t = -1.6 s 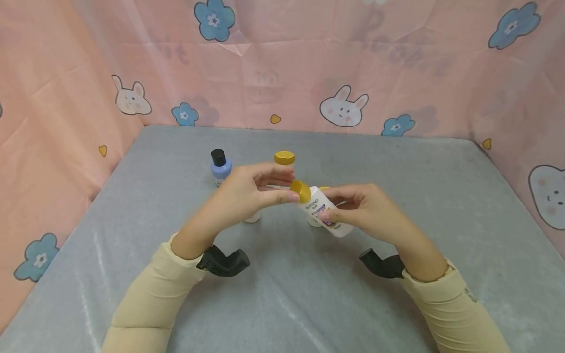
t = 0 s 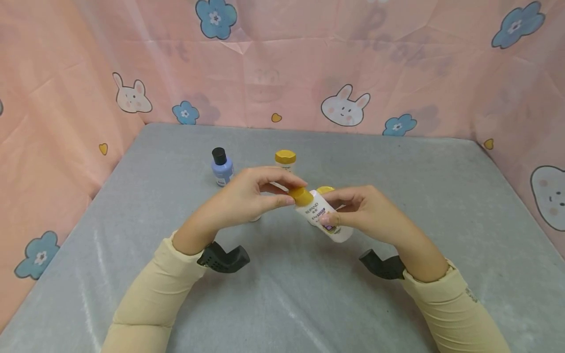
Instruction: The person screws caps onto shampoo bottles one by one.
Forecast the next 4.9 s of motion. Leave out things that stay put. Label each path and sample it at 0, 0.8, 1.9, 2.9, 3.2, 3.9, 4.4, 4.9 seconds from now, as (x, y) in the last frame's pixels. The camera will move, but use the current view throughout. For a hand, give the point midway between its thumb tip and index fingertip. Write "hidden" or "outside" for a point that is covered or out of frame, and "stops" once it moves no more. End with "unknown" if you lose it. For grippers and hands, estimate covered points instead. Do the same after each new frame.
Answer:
white shampoo bottle with purple label: (325, 216) (327, 213) (328, 214) (330, 230) (330, 204) stops
gold bottle cap: (301, 196) (301, 194) (304, 194) (307, 205) (308, 179) stops
left hand: (307, 194) (312, 193) (312, 194) (315, 202) (313, 183) stops
right hand: (325, 213) (326, 210) (326, 210) (329, 219) (328, 202) stops

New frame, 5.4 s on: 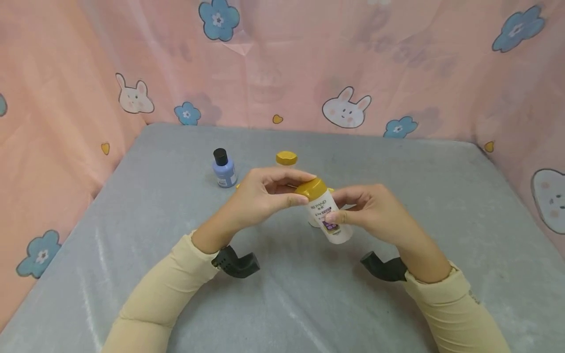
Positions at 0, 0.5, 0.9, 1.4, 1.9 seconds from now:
white shampoo bottle with purple label: (328, 217) (344, 173) (354, 162) (349, 169) (344, 181)
gold bottle cap: (312, 189) (335, 145) (350, 132) (352, 147) (349, 162)
left hand: (318, 190) (339, 149) (354, 135) (357, 148) (353, 162)
right hand: (330, 211) (347, 167) (359, 153) (355, 163) (350, 175)

